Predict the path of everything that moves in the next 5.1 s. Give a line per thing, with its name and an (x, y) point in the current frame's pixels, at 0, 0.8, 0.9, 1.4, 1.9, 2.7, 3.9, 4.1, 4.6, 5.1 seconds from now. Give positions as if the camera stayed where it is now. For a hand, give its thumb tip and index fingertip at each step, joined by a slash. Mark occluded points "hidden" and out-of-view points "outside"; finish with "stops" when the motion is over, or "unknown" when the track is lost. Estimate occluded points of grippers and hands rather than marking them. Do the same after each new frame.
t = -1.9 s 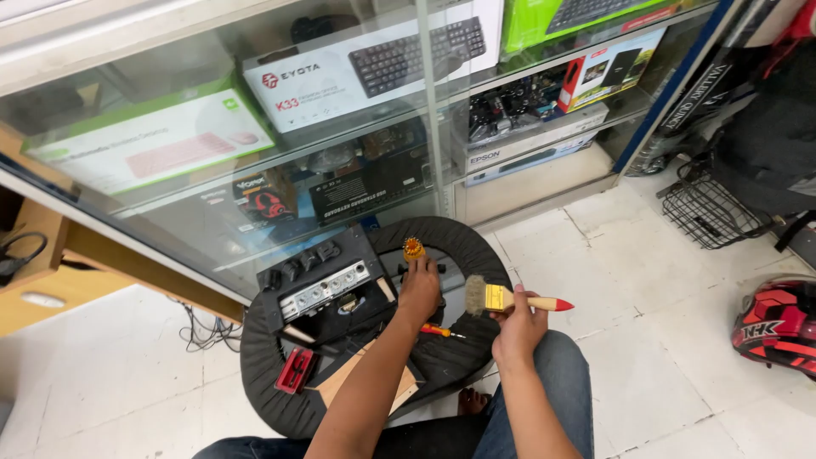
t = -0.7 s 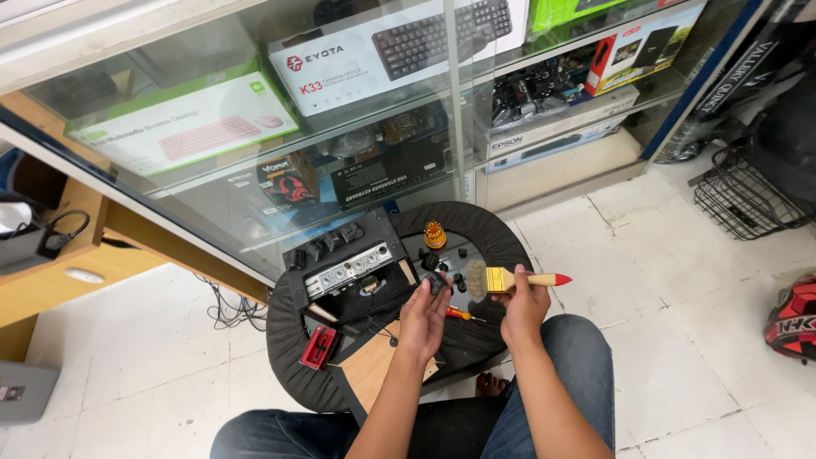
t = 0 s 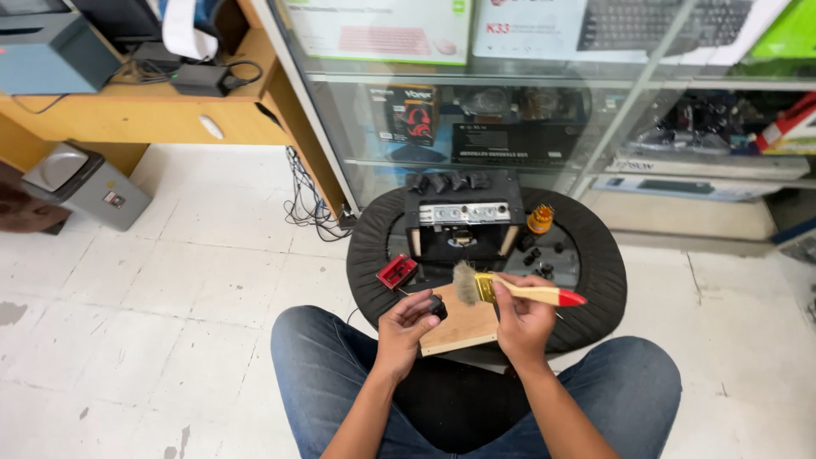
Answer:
wooden paintbrush with red tip: (516, 291) (448, 293) (446, 285) (440, 296) (420, 308) (430, 289) (418, 286) (405, 292) (441, 276) (412, 290)
black plastic corner protector: (436, 307) (394, 307) (388, 307) (376, 301) (375, 299) (374, 295) (354, 279) (361, 279) (375, 278) (366, 276)
left hand: (439, 320)/(426, 291) (396, 323)/(366, 271) (394, 322)/(366, 275) (376, 308)/(358, 277) (369, 301)/(375, 279) (368, 298)/(373, 275) (341, 289)/(353, 262) (364, 296)/(373, 270) (363, 287)/(366, 264) (375, 286)/(375, 260)
right hand: (496, 284)/(519, 286) (428, 299)/(446, 287) (428, 290)/(442, 279) (421, 300)/(433, 292) (402, 309)/(414, 299) (410, 288)/(423, 280) (397, 285)/(405, 281) (385, 288)/(388, 284) (419, 272)/(426, 262) (391, 289)/(393, 277)

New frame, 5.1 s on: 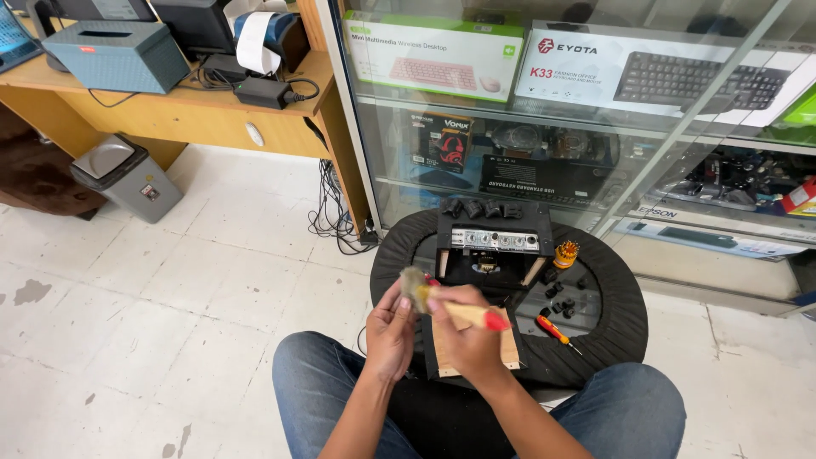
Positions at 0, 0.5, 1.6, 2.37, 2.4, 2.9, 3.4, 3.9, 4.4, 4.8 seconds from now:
wooden paintbrush with red tip: (453, 307) (442, 312) (461, 328) (563, 338) (566, 337) (710, 368) (700, 371) (687, 360) (608, 323) (519, 317)
black plastic corner protector: (400, 290) (392, 287) (421, 291) (537, 201) (538, 203) (540, 214) stops
black plastic corner protector: (548, 274) (548, 274) (548, 274) (548, 274) (548, 274) (548, 274) (535, 284) (519, 296) (499, 310) (448, 319)
left hand: (410, 300)/(410, 275) (384, 296)/(385, 272) (415, 297)/(415, 276) (538, 213)/(546, 190) (538, 215)/(547, 194) (591, 254)/(596, 240) (540, 288)/(552, 276) (564, 283)/(567, 279) (501, 328)/(483, 297) (444, 328)/(442, 306)
right hand: (433, 304)/(435, 293) (423, 310)/(426, 313) (447, 325)/(451, 326) (550, 329)/(553, 332) (552, 329)/(554, 331) (710, 354)/(712, 364) (703, 357)/(701, 366) (692, 347)/(690, 357) (599, 309)/(599, 313) (504, 318)/(511, 310)

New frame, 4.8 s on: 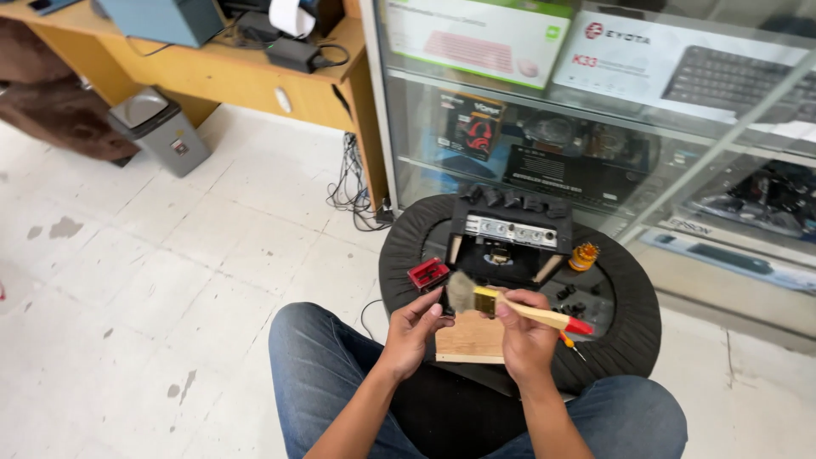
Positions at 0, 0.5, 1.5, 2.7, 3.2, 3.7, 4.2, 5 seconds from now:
wooden paintbrush with red tip: (516, 307) (449, 315) (445, 294) (435, 309) (429, 299) (432, 296) (448, 285) (447, 291)
black plastic corner protector: (445, 301) (426, 300) (389, 298) hidden (392, 291) stops
left hand: (440, 308)/(441, 288) (401, 308)/(410, 292) (374, 300)/(384, 285) (374, 296)/(388, 284) (378, 293)/(389, 280) (378, 294)/(390, 280) (376, 290)/(388, 275) (395, 290)/(398, 276)
right hand: (501, 306)/(509, 299) (425, 324)/(428, 310) (428, 297)/(434, 286) (413, 313)/(422, 295) (419, 300)/(423, 292) (417, 301)/(422, 292) (431, 288)/(438, 280) (426, 293)/(438, 286)

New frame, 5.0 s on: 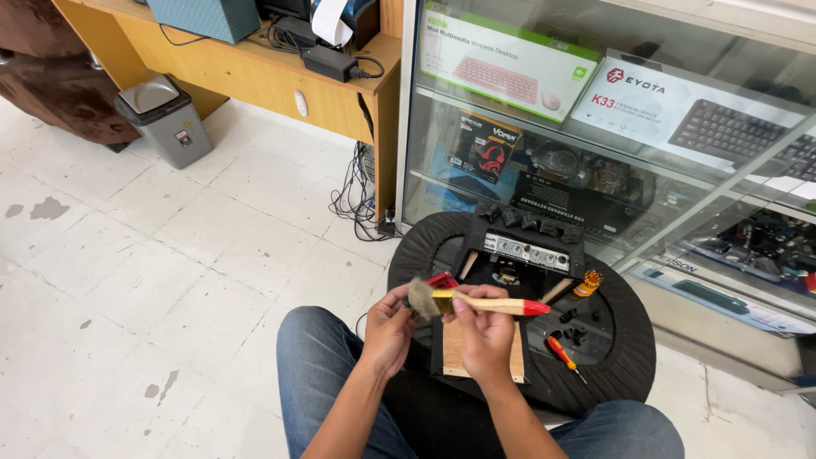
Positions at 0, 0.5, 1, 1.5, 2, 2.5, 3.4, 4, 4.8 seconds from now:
wooden paintbrush with red tip: (478, 303) (458, 313) (463, 314) (474, 298) (460, 326) (496, 289) (498, 305) (492, 305) (593, 352)
black plastic corner protector: (408, 302) hidden hidden hidden (412, 289) (409, 285) (405, 277) (414, 286) (500, 244)
left hand: (417, 299)/(420, 286) (420, 296)/(415, 277) (415, 304)/(416, 286) (426, 296)/(431, 281) (409, 281)/(415, 274) (425, 282)/(430, 274) (410, 281)/(411, 264) (436, 294)/(431, 273) (495, 245)/(494, 234)
right hand: (457, 303)/(469, 297) (435, 314)/(447, 307) (441, 315)/(453, 307) (453, 300)/(465, 292) (439, 322)/(447, 319) (477, 273)/(482, 278) (482, 292)/(484, 295) (468, 293)/(479, 294) (581, 336)/(585, 340)

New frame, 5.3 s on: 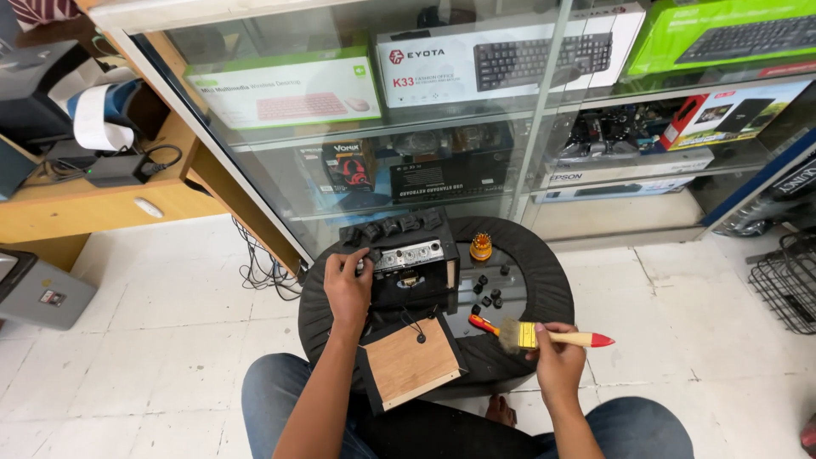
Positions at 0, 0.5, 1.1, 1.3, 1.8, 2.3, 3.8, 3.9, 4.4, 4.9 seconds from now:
wooden paintbrush with red tip: (555, 337) (591, 318) (557, 322) (565, 316) (538, 298) (540, 305) (551, 291) (552, 290) (464, 314) (538, 292)
left hand: (365, 257)/(364, 250) (392, 291)/(397, 275) (480, 312)/(482, 297) (427, 307)/(426, 294) (359, 288)/(340, 283) (360, 322)/(347, 308) (456, 340)/(449, 323) (449, 343)/(441, 327) (403, 346)/(394, 335) (366, 342)/(360, 336)
right hand: (538, 325)/(542, 329) (581, 302)/(584, 307) (546, 314)/(556, 311) (554, 307)/(559, 308) (529, 313)/(545, 302) (456, 275)/(447, 263) (545, 290)/(553, 292) (545, 285)/(549, 287) (432, 326)/(448, 309) (512, 277)/(533, 283)

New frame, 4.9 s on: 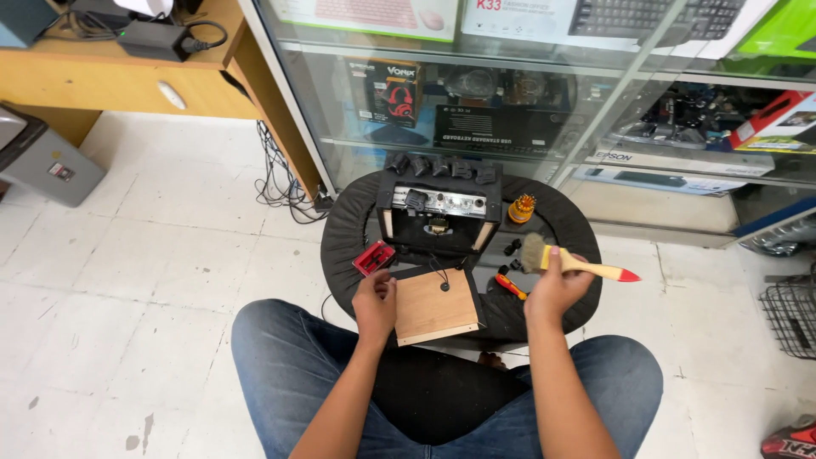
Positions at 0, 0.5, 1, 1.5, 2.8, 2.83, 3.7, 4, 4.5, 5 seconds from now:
wooden paintbrush with red tip: (578, 265) (565, 255) (508, 256) (487, 280) (488, 284) (478, 286) (491, 305) (457, 298) (444, 310) (426, 327)
small round black knob: hidden hidden (430, 270) (412, 294) hidden hidden (386, 276) (356, 270) (339, 288) (325, 297)
left hand: (391, 280)/(385, 273) (409, 265)/(409, 255) (431, 280)/(429, 269) (427, 303)/(414, 284) (413, 289)/(412, 274) (406, 282)/(404, 268) (385, 288)/(394, 269) (351, 281)/(363, 260) (327, 283)/(356, 278) (315, 285)/(339, 288)
right hand: (556, 245)/(575, 256) (542, 239)/(561, 247) (478, 253)/(502, 247) (451, 281)/(474, 272) (438, 289)/(456, 273) (431, 293)/(443, 279) (433, 296)/(455, 284) (412, 301)/(422, 286) (391, 305)/(382, 300) (368, 324)/(360, 318)

